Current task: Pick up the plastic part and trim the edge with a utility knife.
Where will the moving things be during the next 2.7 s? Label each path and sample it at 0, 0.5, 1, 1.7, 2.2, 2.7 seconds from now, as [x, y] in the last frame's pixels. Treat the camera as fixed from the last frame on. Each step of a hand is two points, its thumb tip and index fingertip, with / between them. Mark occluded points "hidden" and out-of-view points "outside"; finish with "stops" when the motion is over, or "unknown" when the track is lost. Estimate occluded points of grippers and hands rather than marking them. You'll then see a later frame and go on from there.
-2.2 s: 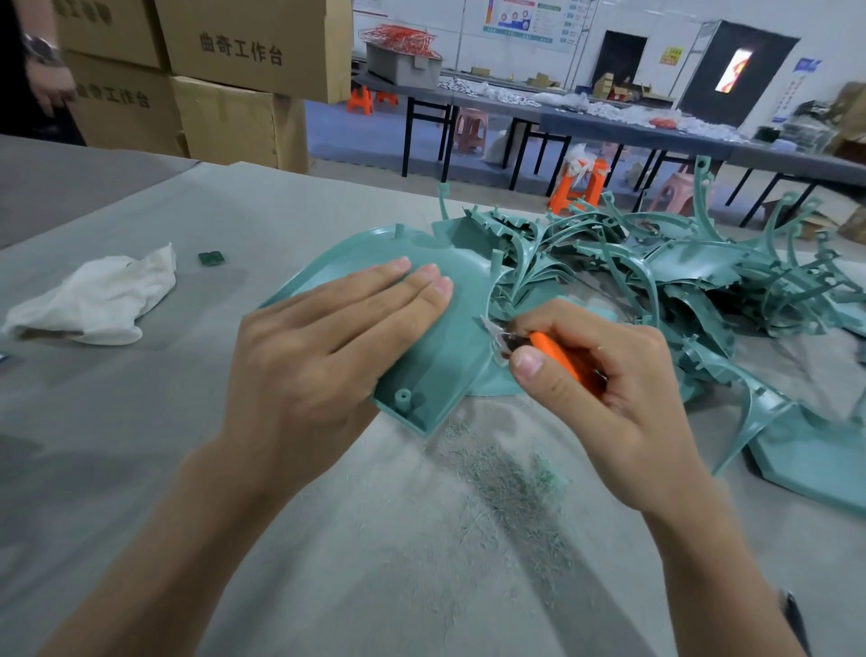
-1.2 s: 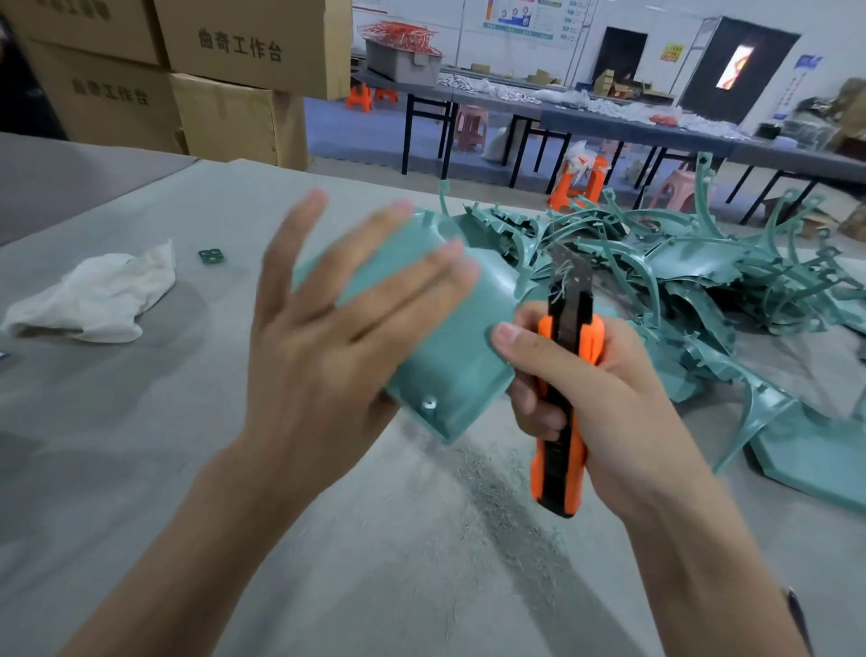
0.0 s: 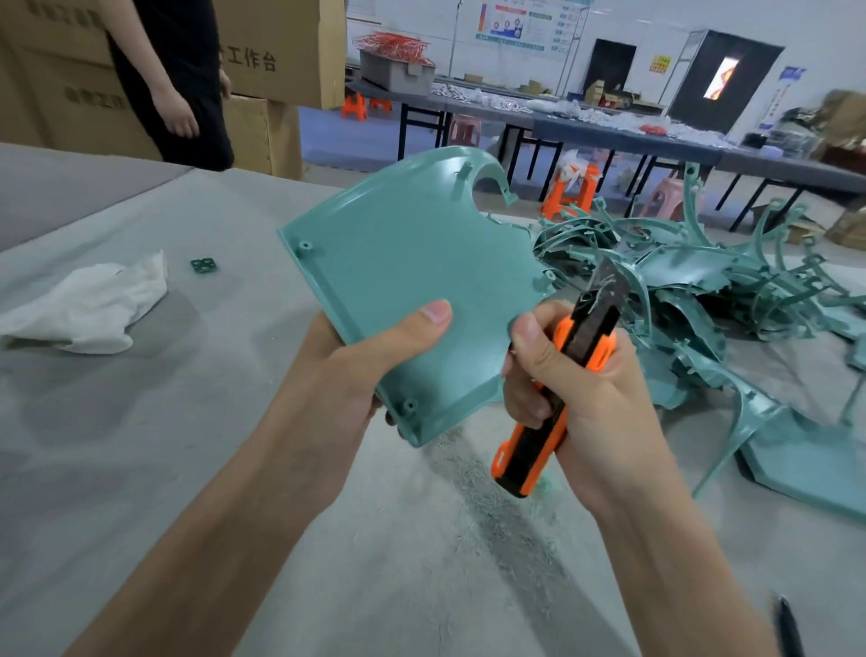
teal plastic panel with curved arm: [413, 284] [403, 275] [420, 292] [428, 299] [429, 301] [435, 306]
orange utility knife: [562, 390] [519, 381] [523, 382] [524, 382] [525, 391] [530, 387]
left hand: [443, 313]/[456, 278] [431, 291]/[432, 270] [461, 302]/[461, 289] [459, 302]/[461, 279] [454, 299]/[467, 284] [462, 304]/[470, 282]
right hand: [505, 329]/[516, 364] [543, 324]/[485, 408] [542, 328]/[504, 406] [547, 313]/[544, 394] [550, 317]/[548, 395] [551, 320]/[550, 397]

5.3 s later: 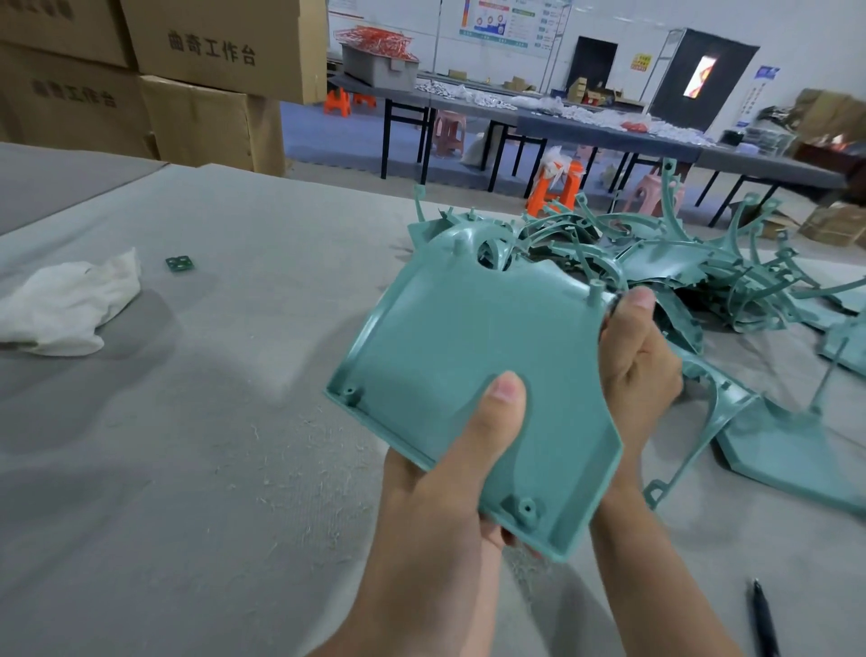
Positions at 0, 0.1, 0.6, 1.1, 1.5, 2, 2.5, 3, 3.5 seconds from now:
teal plastic panel with curved arm: [480, 373] [474, 365] [371, 262] [390, 274] [407, 283] [377, 270] [386, 285] [447, 297] [458, 298]
orange utility knife: hidden [610, 326] [549, 408] [543, 397] [587, 380] [601, 409] [633, 413] [575, 397] [571, 395]
left hand: [523, 401]/[488, 325] [524, 400]/[489, 319] [420, 297]/[376, 244] [438, 314]/[437, 257] [450, 329]/[453, 285] [421, 311]/[417, 270] [427, 325]/[411, 311] [332, 379]/[366, 317] [352, 361]/[386, 296]
right hand: [641, 290]/[604, 362] [649, 281]/[618, 358] [613, 269]/[502, 376] [477, 348]/[511, 365] [563, 286]/[550, 318] [526, 442]/[554, 461] [529, 380]/[532, 383] [497, 329]/[501, 369] [514, 321]/[525, 363]

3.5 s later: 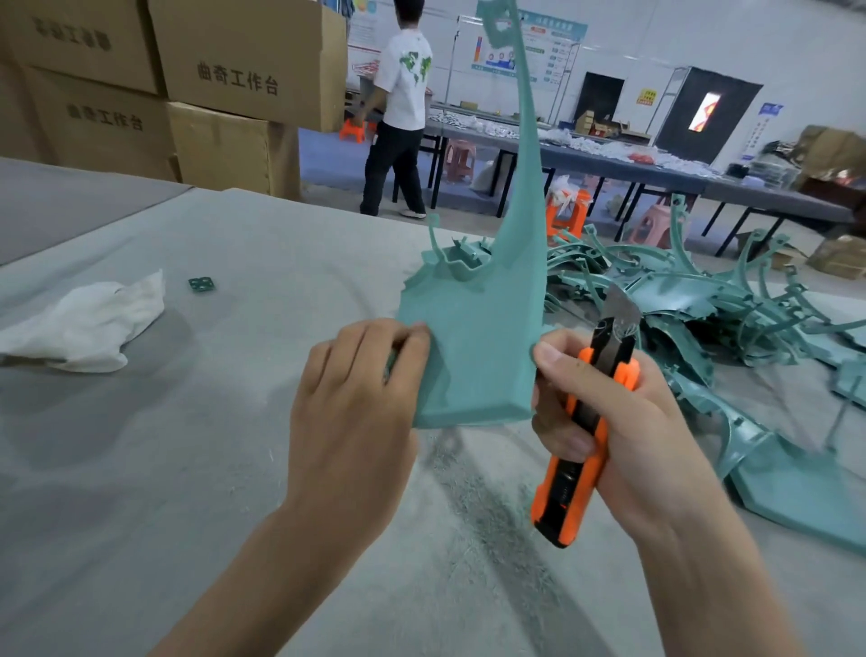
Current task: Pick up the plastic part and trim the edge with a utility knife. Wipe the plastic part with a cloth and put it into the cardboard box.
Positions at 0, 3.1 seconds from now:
teal plastic panel with curved arm: [476, 332] [413, 408]
orange utility knife: [586, 431] [435, 630]
left hand: [370, 389]/[405, 325] [387, 384]/[398, 384]
right hand: [531, 356]/[542, 399] [505, 273]/[579, 234]

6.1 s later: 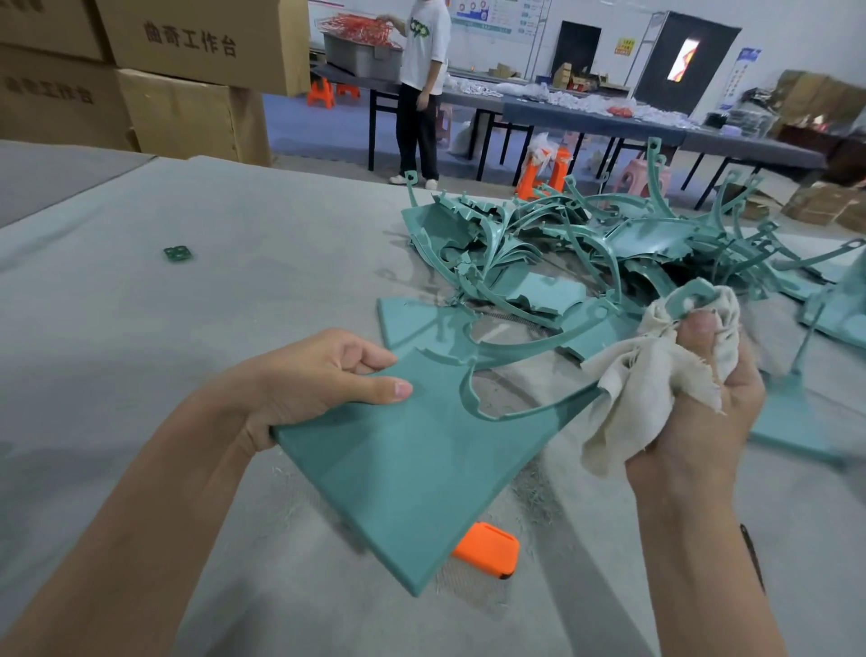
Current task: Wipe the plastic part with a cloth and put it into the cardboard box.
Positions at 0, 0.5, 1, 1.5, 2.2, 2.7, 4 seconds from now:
teal plastic panel with curved arm: [419, 450] [428, 416] [400, 327] [395, 340] [432, 347] [425, 295] [465, 392]
white cloth: [624, 382] [579, 392] [488, 460] [522, 451] [528, 357] [495, 461] [590, 369]
left hand: [413, 396]/[428, 406] [424, 377]/[434, 382] [361, 283]/[380, 283] [357, 302]/[383, 312] [409, 311]/[429, 307] [385, 285]/[401, 260] [401, 269]/[475, 279]

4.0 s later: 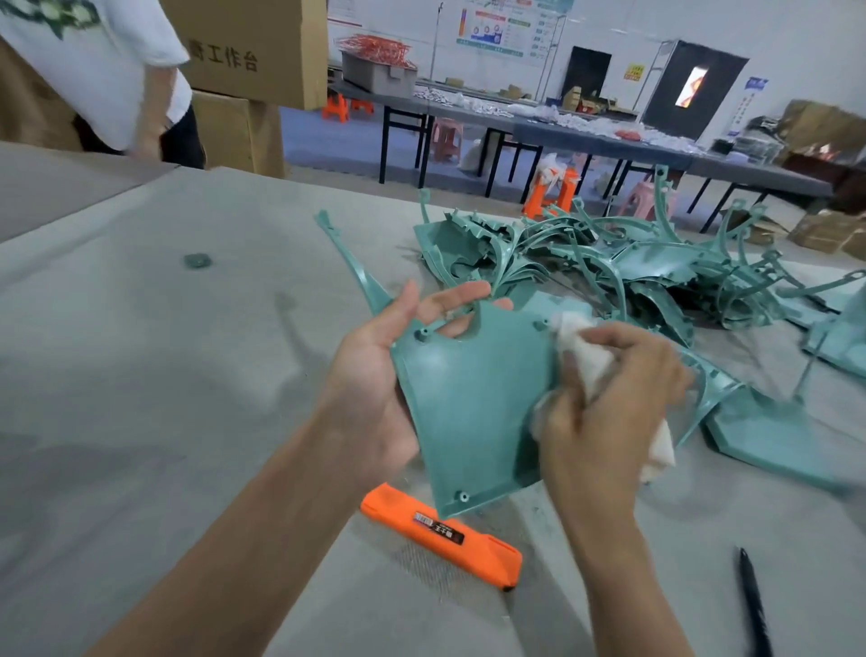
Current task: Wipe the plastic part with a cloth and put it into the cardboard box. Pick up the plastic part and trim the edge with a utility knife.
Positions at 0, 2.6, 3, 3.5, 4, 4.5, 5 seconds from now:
white cloth: [595, 386] hidden hidden hidden hidden [721, 548] [721, 548]
teal plastic panel with curved arm: [438, 335] [438, 335] [438, 335] [438, 335] [438, 335] [438, 335] [430, 404]

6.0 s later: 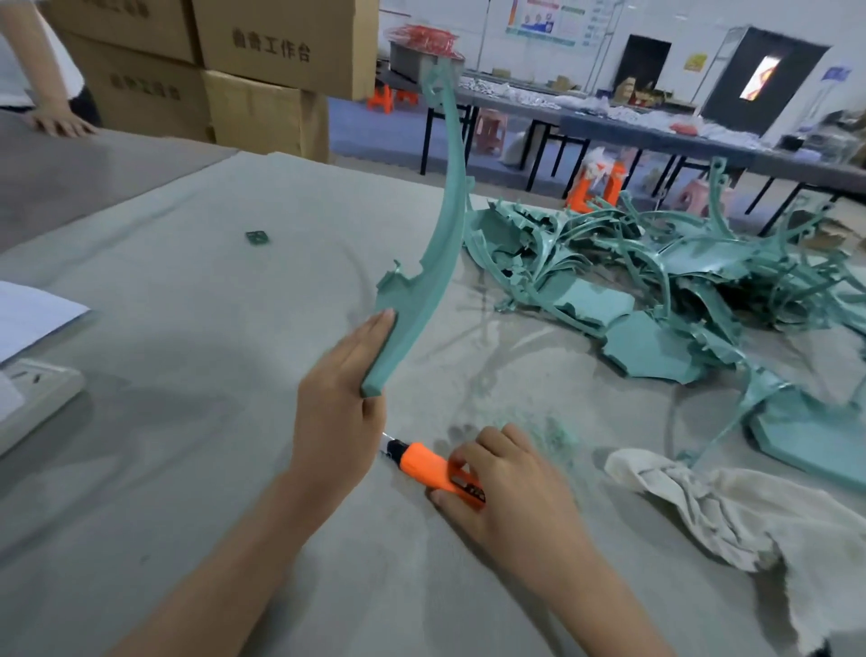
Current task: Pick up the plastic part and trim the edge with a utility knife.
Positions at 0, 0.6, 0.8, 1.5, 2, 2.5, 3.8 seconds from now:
orange utility knife: [447, 475] [536, 402] [536, 419] [494, 465] [495, 466] [505, 453] [535, 439]
teal plastic panel with curved arm: [406, 312] [403, 340] [411, 363] [437, 354] [440, 363] [444, 365] [452, 369]
left hand: [363, 373]/[382, 308] [393, 365]/[409, 377] [413, 382]/[411, 427] [408, 411]/[428, 354] [411, 425]/[437, 365] [418, 417]/[433, 371] [405, 437]/[431, 367]
right hand: [429, 493]/[451, 475] [527, 418]/[536, 417] [518, 420]/[518, 414] [473, 463]/[467, 441] [476, 456]/[469, 437] [481, 448]/[474, 437] [518, 430]/[513, 422]

